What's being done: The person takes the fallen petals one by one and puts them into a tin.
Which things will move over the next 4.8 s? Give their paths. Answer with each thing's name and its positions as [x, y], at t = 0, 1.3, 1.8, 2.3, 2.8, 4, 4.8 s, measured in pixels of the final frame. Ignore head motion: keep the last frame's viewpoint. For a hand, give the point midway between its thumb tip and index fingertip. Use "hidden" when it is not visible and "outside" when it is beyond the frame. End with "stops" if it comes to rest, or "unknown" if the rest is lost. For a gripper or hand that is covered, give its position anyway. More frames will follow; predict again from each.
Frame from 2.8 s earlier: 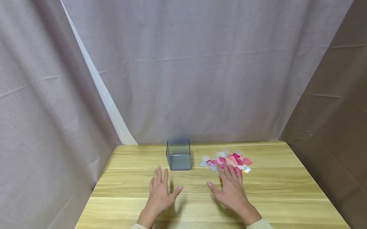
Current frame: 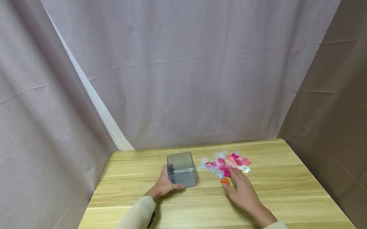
orange petal: [225, 182] [223, 182] [224, 181] [228, 174] [218, 168] [173, 164] [173, 164]
right hand: [231, 173] [232, 182] [233, 181] [233, 173] [224, 166] [180, 167] [180, 168]

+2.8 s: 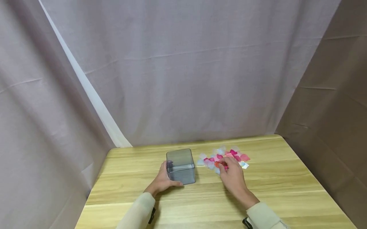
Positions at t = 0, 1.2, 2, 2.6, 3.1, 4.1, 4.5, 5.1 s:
orange petal: [218, 164] [172, 161] [172, 160] [179, 176] stops
right hand: [224, 163] [179, 164] [179, 165] [177, 164] [176, 160] [221, 168] [224, 168] [224, 164]

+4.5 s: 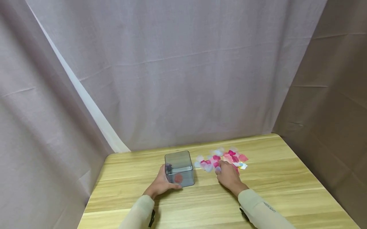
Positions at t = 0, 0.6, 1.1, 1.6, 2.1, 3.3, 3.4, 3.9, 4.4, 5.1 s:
white petal: [218, 170] [220, 167] [221, 160] [208, 156] [174, 159] [172, 163] [171, 163] [172, 165] [172, 166] [176, 176]
right hand: [223, 169] [223, 165] [226, 163] [210, 155] [181, 161] [180, 166] stops

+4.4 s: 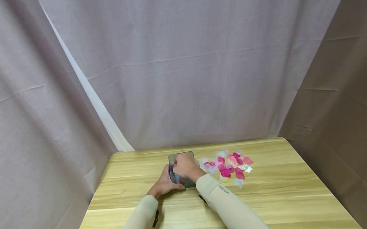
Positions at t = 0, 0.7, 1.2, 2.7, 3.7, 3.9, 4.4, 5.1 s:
white petal: [175, 167] [179, 176] stops
magenta petal: [225, 173] [225, 173] [225, 173] [220, 161] [178, 158] [175, 161] [175, 165] [174, 165]
right hand: [183, 167] [184, 165] [207, 184] [225, 160] [187, 157] [184, 161] [185, 165] [185, 166]

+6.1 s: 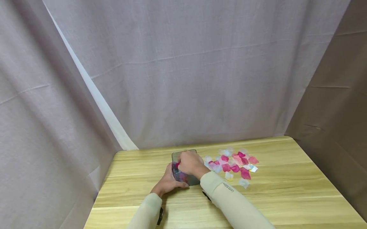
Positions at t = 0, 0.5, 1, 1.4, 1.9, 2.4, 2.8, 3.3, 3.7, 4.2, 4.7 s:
magenta petal: [178, 165] [178, 165] [182, 177] stops
white petal: [244, 183] [244, 183] [244, 183] [244, 183] [244, 183] [244, 183] [244, 183] [244, 183] [244, 183] [242, 181] [233, 169]
right hand: [190, 166] [189, 166] [188, 165] [188, 165] [187, 165] [184, 161] [196, 163] [223, 178] [244, 183] [249, 182] [239, 171]

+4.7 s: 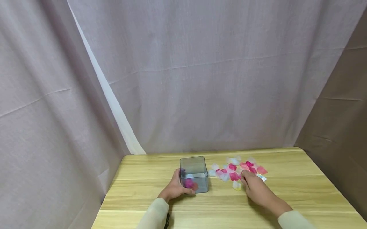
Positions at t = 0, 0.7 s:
white petal: [241, 177] [210, 161]
right hand: [247, 180] [217, 165]

